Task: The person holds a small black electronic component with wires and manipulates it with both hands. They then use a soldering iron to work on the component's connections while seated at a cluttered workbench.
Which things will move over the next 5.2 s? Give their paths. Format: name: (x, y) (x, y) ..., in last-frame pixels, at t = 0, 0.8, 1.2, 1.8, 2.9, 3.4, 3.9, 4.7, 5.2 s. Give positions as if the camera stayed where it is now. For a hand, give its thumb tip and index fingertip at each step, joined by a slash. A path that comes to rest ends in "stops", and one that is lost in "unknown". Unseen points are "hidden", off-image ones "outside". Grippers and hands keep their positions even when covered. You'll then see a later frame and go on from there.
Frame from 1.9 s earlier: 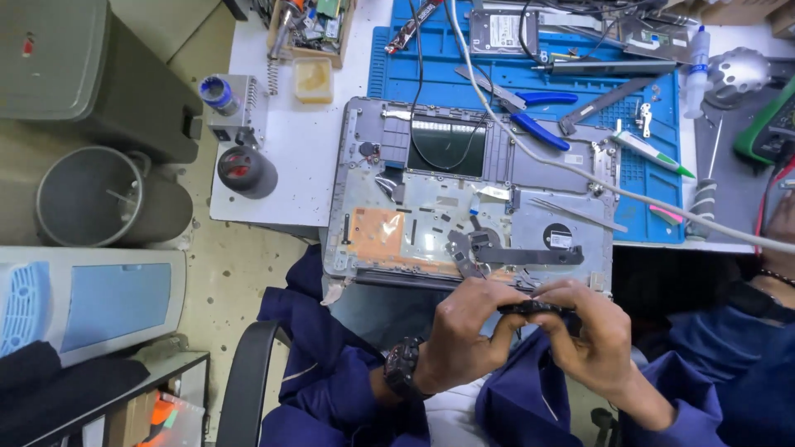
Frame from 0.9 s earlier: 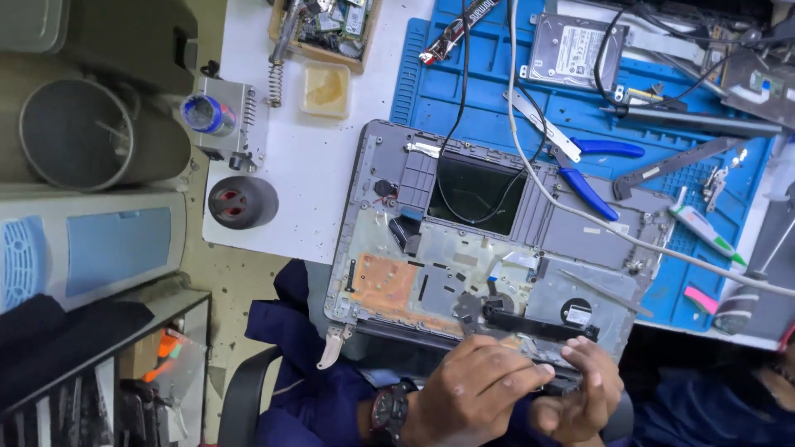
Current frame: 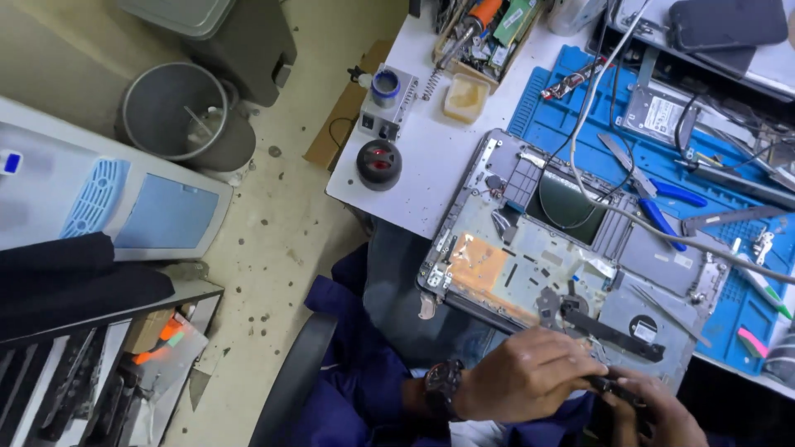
small black component with wires: (609, 386) (579, 381) (537, 330) (542, 331) (511, 321) (515, 318) (530, 351) (525, 329) (527, 323)
orange and black soldering iron: (483, 14) (483, 14) (483, 14) (483, 14) (478, 3) outside (517, 54) (702, 358) (668, 378)
left hand: (593, 379)/(602, 366) (565, 382)/(583, 369) (546, 347)/(539, 325) (550, 346)/(538, 334) (509, 332)/(513, 317) (514, 326)/(518, 311) (530, 360)/(533, 343) (533, 347)/(519, 322) (533, 330)/(529, 315)
right hand: (612, 389)/(609, 378) (595, 396)/(585, 381) (646, 384)/(659, 343) (653, 376)/(659, 349) (483, 9)/outside outside (506, 33)/(534, 43) (685, 360)/(707, 345) (667, 383)/(650, 357)

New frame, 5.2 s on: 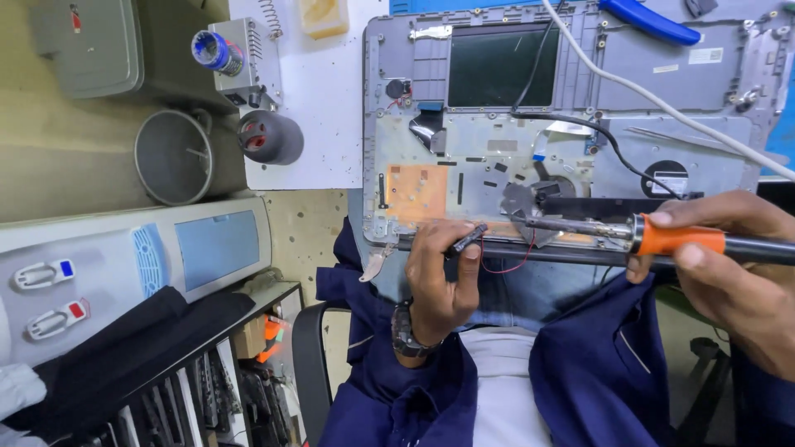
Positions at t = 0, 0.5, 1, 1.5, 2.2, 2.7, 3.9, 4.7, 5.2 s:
small black component with wires: (466, 241) (482, 243) (486, 245) (488, 240) (486, 237) (490, 234) (456, 219) (458, 234) (453, 240)
orange and black soldering iron: (677, 238) (692, 220) (672, 227) (658, 227) (640, 249) (676, 257) outside outside outside
left hand: (471, 248)/(468, 230) (487, 252)/(486, 228) (484, 251)/(482, 240) (486, 248)/(484, 238) (487, 243)/(482, 231) (490, 241)/(486, 231) (466, 209)/(460, 199) (466, 228)/(458, 216) (465, 237)/(453, 220)
right hand: (673, 247)/(649, 220) (707, 245)/(668, 229) (672, 247)/(648, 222) (661, 255)/(643, 230) (632, 294)/(617, 259) (665, 274)/(648, 243) (650, 392)/(565, 356) (667, 420)/(559, 371) (637, 402)/(554, 364)

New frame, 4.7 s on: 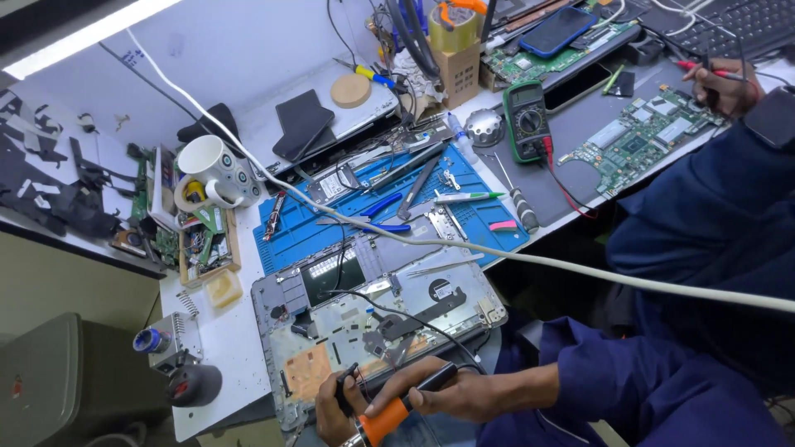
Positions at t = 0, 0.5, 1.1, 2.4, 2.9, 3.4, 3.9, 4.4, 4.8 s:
small black component with wires: (344, 387) (343, 394) (344, 395) (337, 393) (337, 393) (338, 393) (344, 394) (341, 399) (341, 369)
orange and black soldering iron: (384, 421) (375, 417) (376, 415) (385, 411) (385, 411) (383, 410) (383, 405) (432, 328) (455, 303)
left hand: (346, 379)/(341, 375) (350, 387)/(339, 380) (348, 385)/(340, 381) (344, 391)/(336, 385) (345, 390)/(338, 383) (346, 390)/(335, 383) (353, 395)/(340, 382) (353, 389)/(339, 383) (353, 365)/(336, 359)
right hand: (410, 393)/(370, 410) (399, 395)/(367, 408) (401, 391)/(368, 404) (412, 389)/(371, 394) (415, 392)/(375, 396) (414, 388)/(373, 394) (412, 383)/(372, 392) (445, 356)/(424, 324) (463, 312)/(454, 297)

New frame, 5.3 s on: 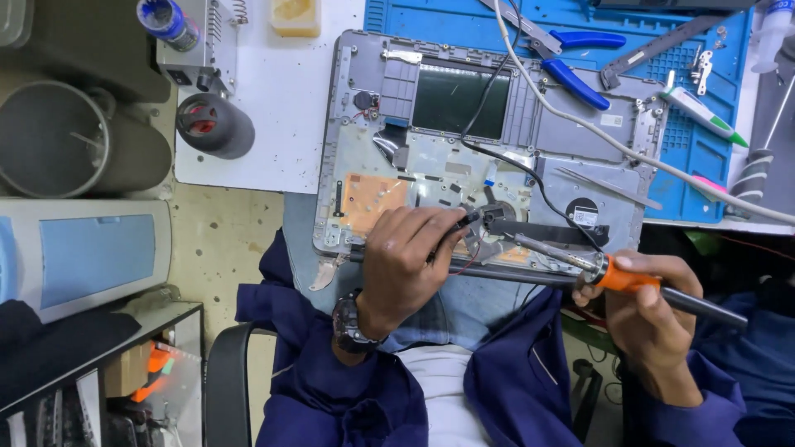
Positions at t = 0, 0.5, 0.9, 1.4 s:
orange and black soldering iron: (626, 278) (592, 286) (592, 292) (583, 290)
right hand: (643, 292)/(621, 265) (596, 307)/(598, 278) (591, 308)/(593, 285) (580, 309)/(582, 284)

